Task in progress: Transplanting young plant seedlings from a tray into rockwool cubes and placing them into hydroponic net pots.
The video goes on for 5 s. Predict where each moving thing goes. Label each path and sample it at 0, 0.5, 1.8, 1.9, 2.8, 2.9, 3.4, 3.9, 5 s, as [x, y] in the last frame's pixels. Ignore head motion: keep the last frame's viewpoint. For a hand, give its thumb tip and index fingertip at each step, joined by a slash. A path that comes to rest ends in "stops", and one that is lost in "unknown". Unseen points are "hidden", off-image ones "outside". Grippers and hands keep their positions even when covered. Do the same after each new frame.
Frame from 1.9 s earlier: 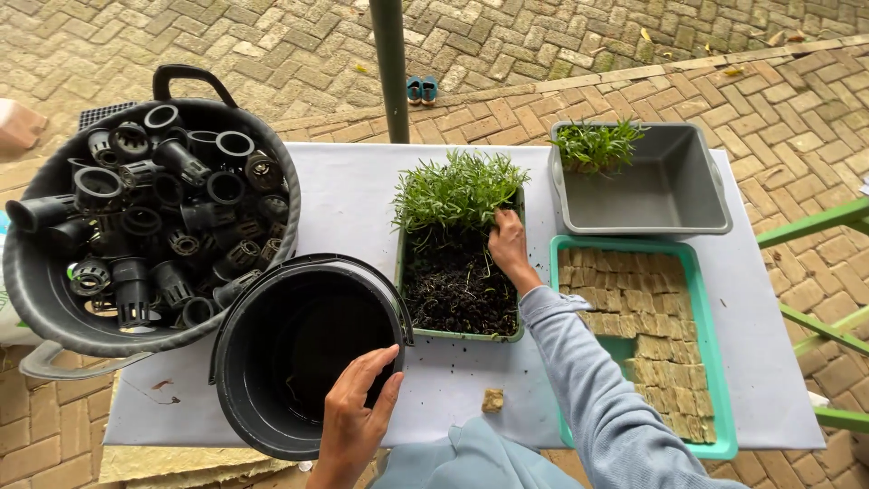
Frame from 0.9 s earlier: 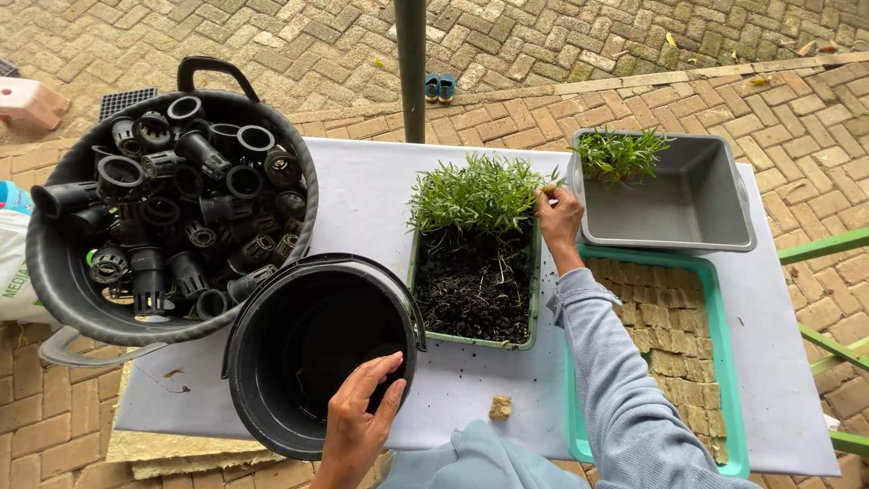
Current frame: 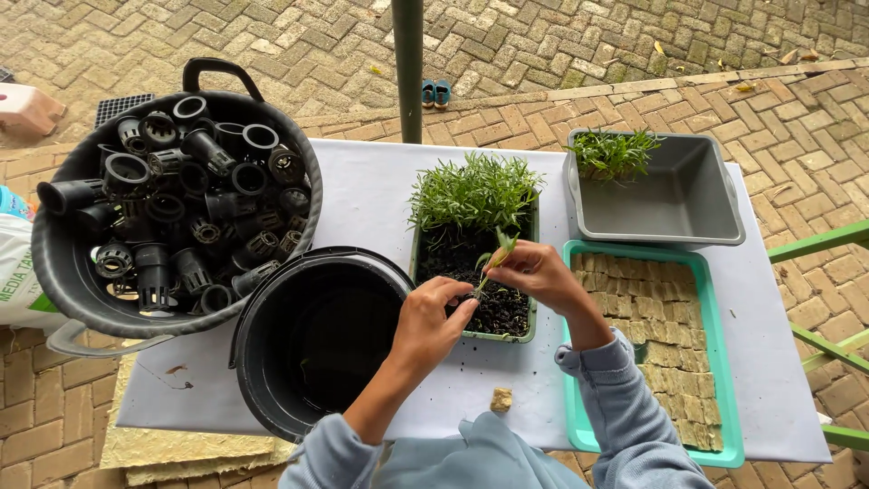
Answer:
bunch of green seedlings: [494, 258] [463, 287] [440, 266] [446, 269] [456, 280] [450, 281] [440, 280] stops
left hand: [474, 301]/[471, 288] [475, 305]/[472, 301] [458, 292]/[460, 285] [463, 294]/[463, 285] [469, 302]/[470, 297] [465, 301]/[465, 298] stops
right hand: [493, 272]/[489, 268] [526, 223]/[523, 216] [529, 219]/[527, 218] [509, 249]/[506, 245] [486, 282]/[477, 274] [516, 235]/[512, 228] [519, 201]/[525, 208] [524, 194]/[530, 194] [472, 298]/[461, 276]

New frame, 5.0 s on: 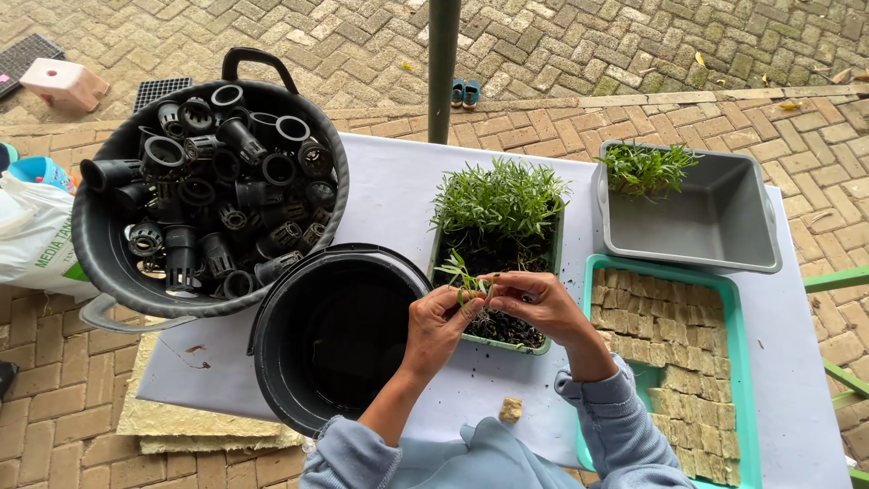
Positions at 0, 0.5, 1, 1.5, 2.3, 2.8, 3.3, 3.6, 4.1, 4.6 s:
bunch of green seedlings: [464, 278] [466, 285] [462, 281] [456, 276] [462, 277] [463, 275] [463, 276] [463, 276] [498, 275] [501, 276]
left hand: [483, 303]/[485, 296] [481, 311]/[484, 306] [477, 303]/[478, 305] [475, 299]/[478, 301] [478, 299]/[481, 301] [480, 297]/[481, 303] [480, 297]/[480, 305] [480, 298]/[480, 306] [499, 292]/[498, 293] [501, 300]/[507, 297]
right hand: [493, 302]/[483, 279] [483, 319]/[473, 287] [544, 234]/[541, 217] [543, 202]/[551, 203] [558, 200]/[562, 200] [576, 213]/[578, 217] [523, 269]/[523, 268] [525, 268]/[526, 266] [531, 288]/[526, 276] [510, 299]/[509, 289]

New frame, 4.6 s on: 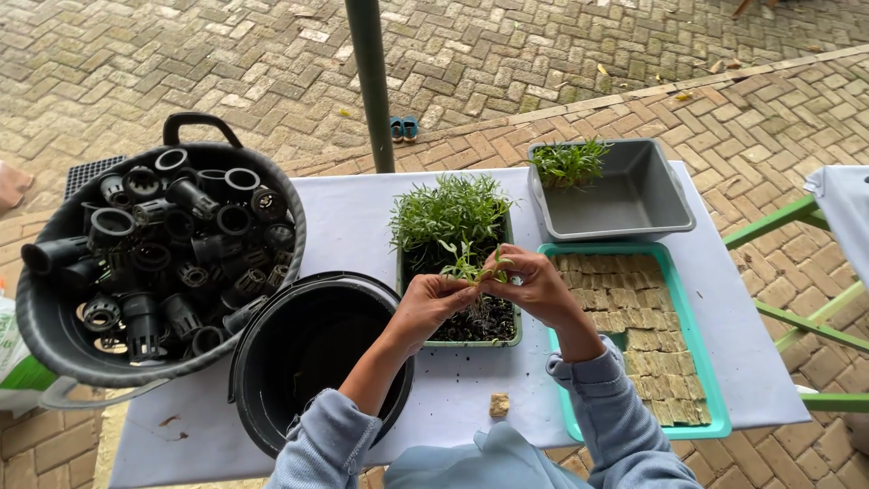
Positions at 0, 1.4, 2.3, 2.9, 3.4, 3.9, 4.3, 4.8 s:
bunch of green seedlings: [471, 269] [440, 266] stops
left hand: [475, 292]/[480, 289] [446, 275]/[452, 275] stops
right hand: [483, 287]/[480, 279] [453, 291]/[452, 283] [461, 306]/[462, 300] [456, 283]/[448, 277] [455, 301]/[451, 300] [468, 296]/[471, 283] [459, 289]/[456, 281] [464, 299]/[464, 296]

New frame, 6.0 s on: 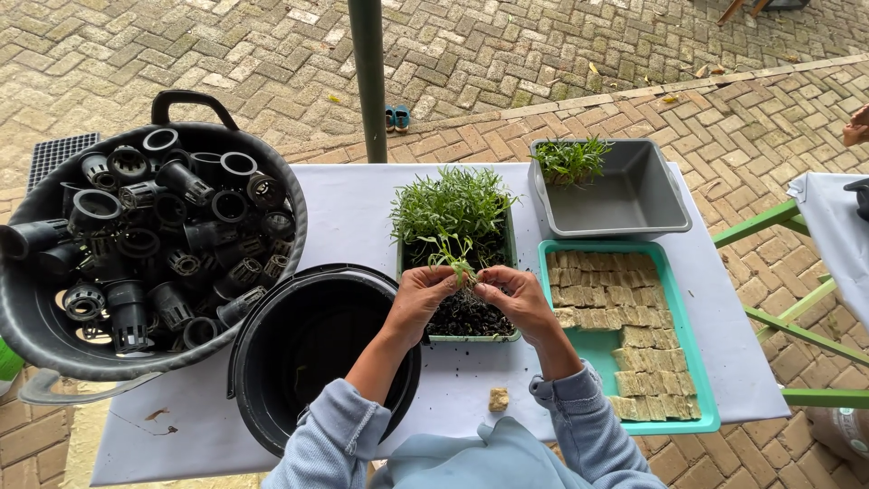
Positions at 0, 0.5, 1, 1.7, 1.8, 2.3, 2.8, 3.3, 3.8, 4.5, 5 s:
right hand: [479, 288]/[474, 282] [479, 290]/[474, 283] [481, 291]/[476, 284] [481, 291]/[475, 283] [478, 292]/[473, 287] [472, 297]/[466, 292] [484, 261]/[488, 254] [496, 220]/[500, 220] [490, 225]/[493, 215] [513, 212]/[517, 211] [516, 246]/[511, 240]

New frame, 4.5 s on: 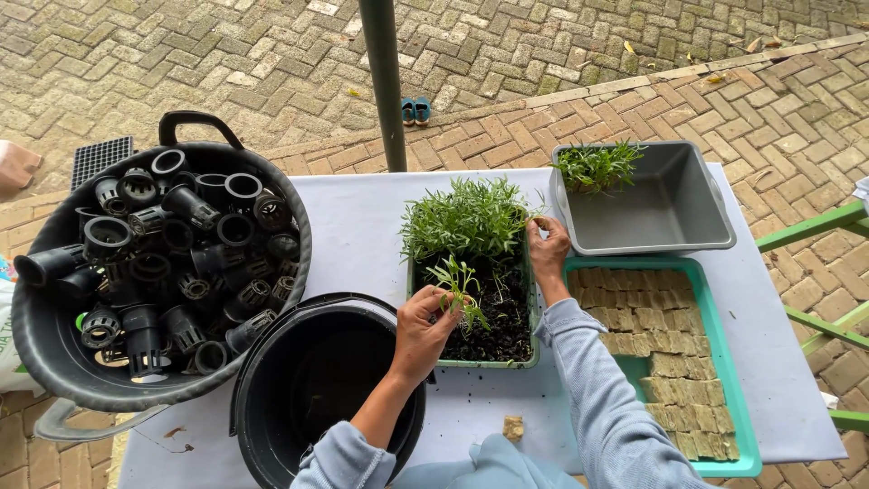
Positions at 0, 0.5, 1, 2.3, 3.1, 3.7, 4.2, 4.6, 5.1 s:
bunch of green seedlings: [460, 291] [458, 285] [463, 292] [472, 290] [472, 288] [473, 287] [477, 288] [475, 295] [391, 339]
left hand: [465, 303]/[471, 302] [464, 299]/[470, 295] [465, 304]/[474, 298] [468, 305]/[475, 305] [471, 305]/[477, 305] [472, 304]/[479, 306] [476, 308]/[483, 303] [476, 309]/[477, 309] [382, 349]/[386, 341]
right hand: [530, 219]/[534, 219] [528, 265]/[523, 258] [485, 299]/[479, 288] [486, 305]/[479, 292] [486, 312]/[477, 293] [489, 309]/[480, 291] [492, 297]/[476, 291] [483, 308]/[463, 297] [409, 413]/[405, 411]

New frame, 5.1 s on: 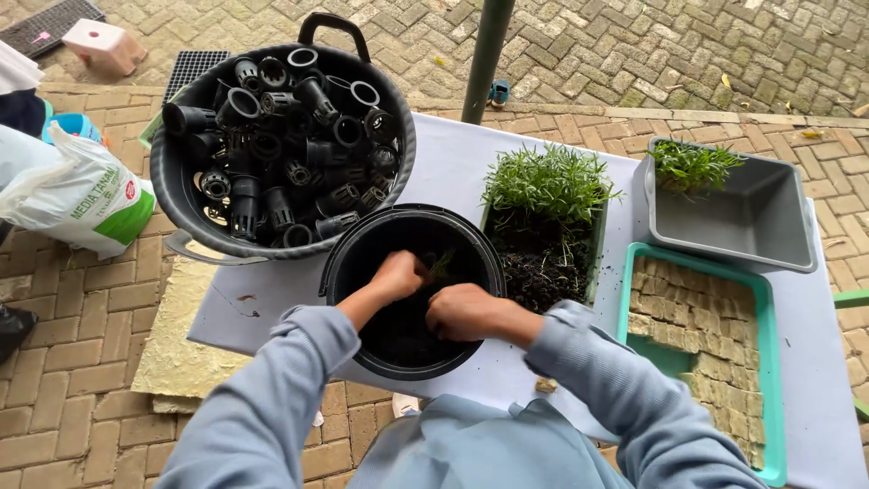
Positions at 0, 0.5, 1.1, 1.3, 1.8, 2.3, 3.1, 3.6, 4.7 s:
bunch of green seedlings: [437, 270] [434, 278] [431, 287] [437, 272] [441, 252] [437, 256] [459, 233] [490, 244] [464, 239]
left hand: [422, 280]/[427, 275] [415, 289]/[419, 286] [420, 290]/[416, 284] [423, 283]/[422, 275] [440, 270]/[444, 267] [426, 315]/[424, 301] [447, 304]/[438, 283] [479, 307]/[466, 289] [463, 261]/[470, 259]
right hand: [443, 333]/[440, 331] [448, 326]/[445, 323] [453, 311]/[454, 303] [453, 276]/[449, 257] [437, 271]/[428, 254] [452, 257]/[439, 245] [468, 244]/[463, 232] [484, 250]/[490, 239] [461, 255]/[454, 235]

